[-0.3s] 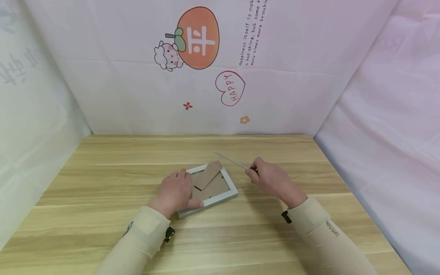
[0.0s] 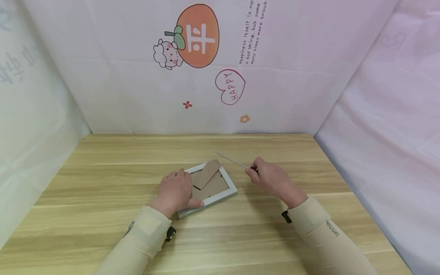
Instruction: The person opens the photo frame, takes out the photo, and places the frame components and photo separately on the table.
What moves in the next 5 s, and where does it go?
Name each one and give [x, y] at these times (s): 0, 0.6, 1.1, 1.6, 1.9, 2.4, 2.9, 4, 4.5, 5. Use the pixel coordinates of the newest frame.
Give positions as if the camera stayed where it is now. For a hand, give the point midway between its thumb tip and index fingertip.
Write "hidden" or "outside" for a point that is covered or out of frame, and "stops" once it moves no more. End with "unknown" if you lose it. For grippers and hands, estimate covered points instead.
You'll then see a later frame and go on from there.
left hand: [199, 191] [198, 195] [200, 199] [199, 202] [198, 205] [198, 205] [197, 209] [203, 221] [203, 219] [199, 195]

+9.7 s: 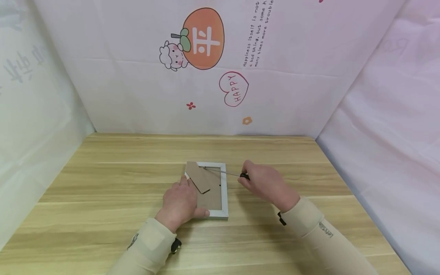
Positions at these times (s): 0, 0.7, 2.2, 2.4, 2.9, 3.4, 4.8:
black-handled screwdriver: [239, 176] [237, 166] [237, 159] [238, 158] [238, 169] [237, 166] [234, 151]
right hand: [247, 178] [245, 171] [246, 161] [248, 162] [248, 172] [246, 170] [243, 151]

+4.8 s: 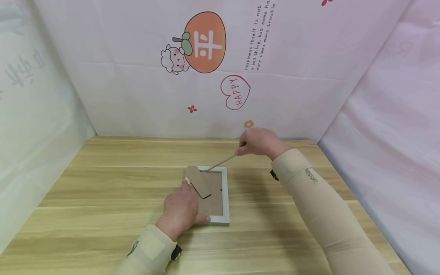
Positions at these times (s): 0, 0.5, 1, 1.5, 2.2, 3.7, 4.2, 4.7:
black-handled screwdriver: [235, 155] [236, 156] [240, 161] [245, 162] [247, 165] [243, 168] stops
right hand: [244, 155] [246, 156] [253, 164] [254, 167] [254, 168] [251, 172] stops

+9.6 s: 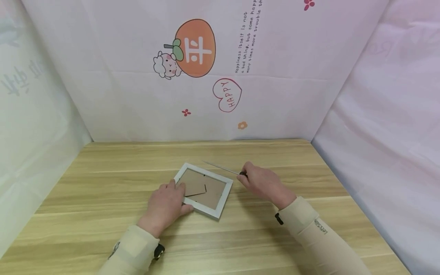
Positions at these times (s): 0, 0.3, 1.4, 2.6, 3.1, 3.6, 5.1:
black-handled screwdriver: [238, 174] [238, 175] [241, 179] [243, 184] [242, 182] stops
left hand: [192, 199] [192, 204] [197, 208] [202, 203] stops
right hand: [246, 178] [246, 178] [249, 182] [251, 187] [248, 186] [248, 186] [245, 188]

